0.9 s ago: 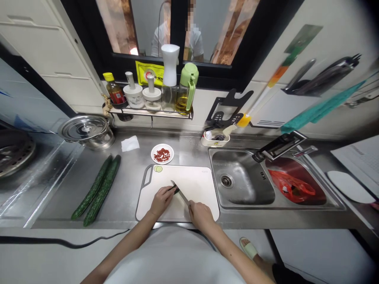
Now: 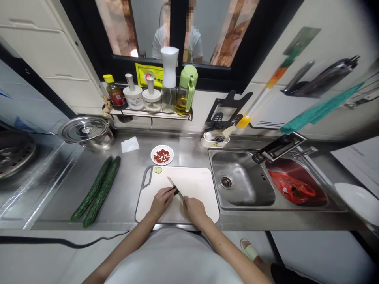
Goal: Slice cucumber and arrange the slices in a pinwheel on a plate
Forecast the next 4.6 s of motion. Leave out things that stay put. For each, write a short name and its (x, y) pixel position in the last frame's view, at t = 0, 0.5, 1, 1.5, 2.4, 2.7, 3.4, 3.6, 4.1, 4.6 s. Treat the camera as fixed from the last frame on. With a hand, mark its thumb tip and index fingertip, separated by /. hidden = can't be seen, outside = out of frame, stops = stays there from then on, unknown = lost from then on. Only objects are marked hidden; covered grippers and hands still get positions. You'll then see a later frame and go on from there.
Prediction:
kitchen knife with black handle: (179, 193) (179, 192) (178, 191) (181, 196) (177, 192) (179, 195) (180, 196) (179, 193) (178, 194) (183, 201)
right hand: (186, 201)/(185, 202) (185, 201)/(184, 201) (183, 197)/(182, 197) (186, 204)/(185, 204) (183, 198)/(182, 199) (185, 202)/(184, 202) (186, 203)/(185, 204) (184, 200)/(183, 200) (185, 201)/(183, 201) (190, 209)/(188, 209)

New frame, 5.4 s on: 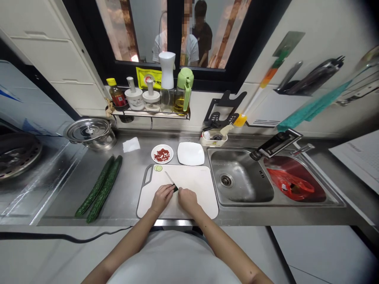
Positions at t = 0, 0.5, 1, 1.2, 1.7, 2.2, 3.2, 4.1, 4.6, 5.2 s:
kitchen knife with black handle: (176, 187) (183, 197) (188, 203) (188, 199) (189, 193) (193, 195) (194, 195) (195, 194) (195, 193) (196, 182)
thin cucumber slice: hidden hidden hidden hidden (184, 187) (180, 188) (164, 174) (163, 169) stops
left hand: (172, 191)/(176, 186) (172, 191)/(175, 186) (172, 191)/(175, 187) (172, 191)/(175, 187) (170, 191)/(172, 187) (177, 186)/(177, 182) (161, 173)/(161, 174) (162, 170)/(162, 168) (159, 169)/(158, 166) (164, 188)/(166, 189)
right hand: (182, 192)/(180, 193) (189, 204)/(188, 204) (194, 209)/(193, 210) (194, 206)/(193, 208) (196, 199)/(193, 196) (196, 198)/(191, 188) (202, 200)/(197, 190) (203, 198)/(199, 190) (203, 198)/(199, 190) (198, 189)/(195, 191)

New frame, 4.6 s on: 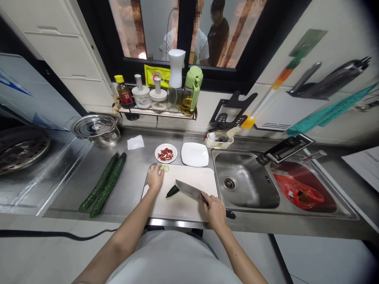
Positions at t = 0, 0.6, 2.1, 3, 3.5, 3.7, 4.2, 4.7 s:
kitchen knife with black handle: (198, 195) (199, 184) (183, 193) (188, 200) (185, 196) (182, 192) (187, 201) (183, 195)
left hand: (162, 169)/(161, 166) (167, 189)/(168, 189) (173, 192)/(177, 187) stops
right hand: (205, 201)/(202, 193) (201, 191)/(198, 193) (188, 200)/(189, 200) (196, 209)/(193, 209) (192, 203)/(190, 203) (189, 198)/(187, 198) (195, 209)/(192, 208) (190, 201)/(188, 200)

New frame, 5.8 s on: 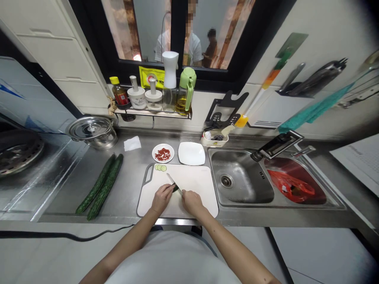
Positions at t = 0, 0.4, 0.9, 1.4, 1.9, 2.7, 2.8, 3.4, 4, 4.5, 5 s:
kitchen knife with black handle: (179, 189) (182, 193) (180, 190) (181, 193) (181, 192) (179, 190) (179, 190) (181, 193) (177, 187) (179, 192) (185, 199)
right hand: (185, 194)/(183, 195) (188, 200)/(186, 199) (186, 197)/(184, 196) (188, 200)/(186, 200) (188, 199)/(186, 199) (185, 196)/(183, 196) (186, 196)/(184, 196) (188, 199)/(186, 200) (183, 193)/(181, 192) (186, 198)/(184, 198) (193, 207)/(190, 207)

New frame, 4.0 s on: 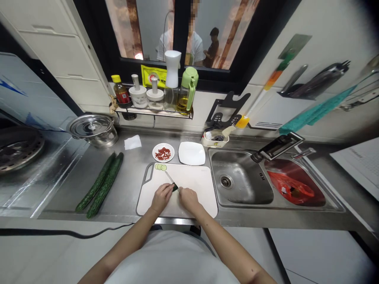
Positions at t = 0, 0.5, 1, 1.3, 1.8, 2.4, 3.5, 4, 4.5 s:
kitchen knife with black handle: (176, 186) (179, 191) (185, 199) (182, 194) (177, 185) (185, 191) (193, 193) stops
thin cucumber slice: hidden hidden hidden hidden hidden (179, 185) (176, 181) (165, 167) (166, 168)
left hand: (171, 189)/(175, 185) (171, 189)/(174, 185) (171, 189)/(175, 185) (171, 189)/(175, 185) (171, 189)/(175, 185) (171, 189)/(175, 185) (174, 180)/(174, 179) (163, 167)/(163, 165) (163, 169)/(164, 167)
right hand: (183, 193)/(181, 192) (185, 197)/(184, 198) (192, 207)/(190, 206) (188, 201)/(186, 200) (182, 190)/(180, 190) (190, 194)/(188, 192) (201, 198)/(196, 188) stops

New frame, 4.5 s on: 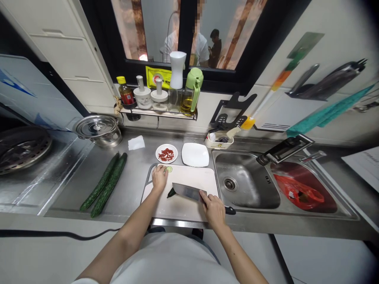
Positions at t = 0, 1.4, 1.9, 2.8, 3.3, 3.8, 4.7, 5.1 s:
kitchen knife with black handle: (197, 195) (197, 187) (187, 192) (186, 195) (187, 197) (183, 192) (183, 194) (186, 198)
left hand: (166, 170)/(167, 168) (172, 189)/(174, 185) (174, 191)/(178, 188) stops
right hand: (205, 202)/(200, 191) (201, 194)/(199, 194) (193, 200)/(192, 199) (190, 202)/(189, 200) (194, 207)/(191, 206) (190, 200)/(188, 200) (190, 202)/(188, 201) (192, 207)/(190, 205)

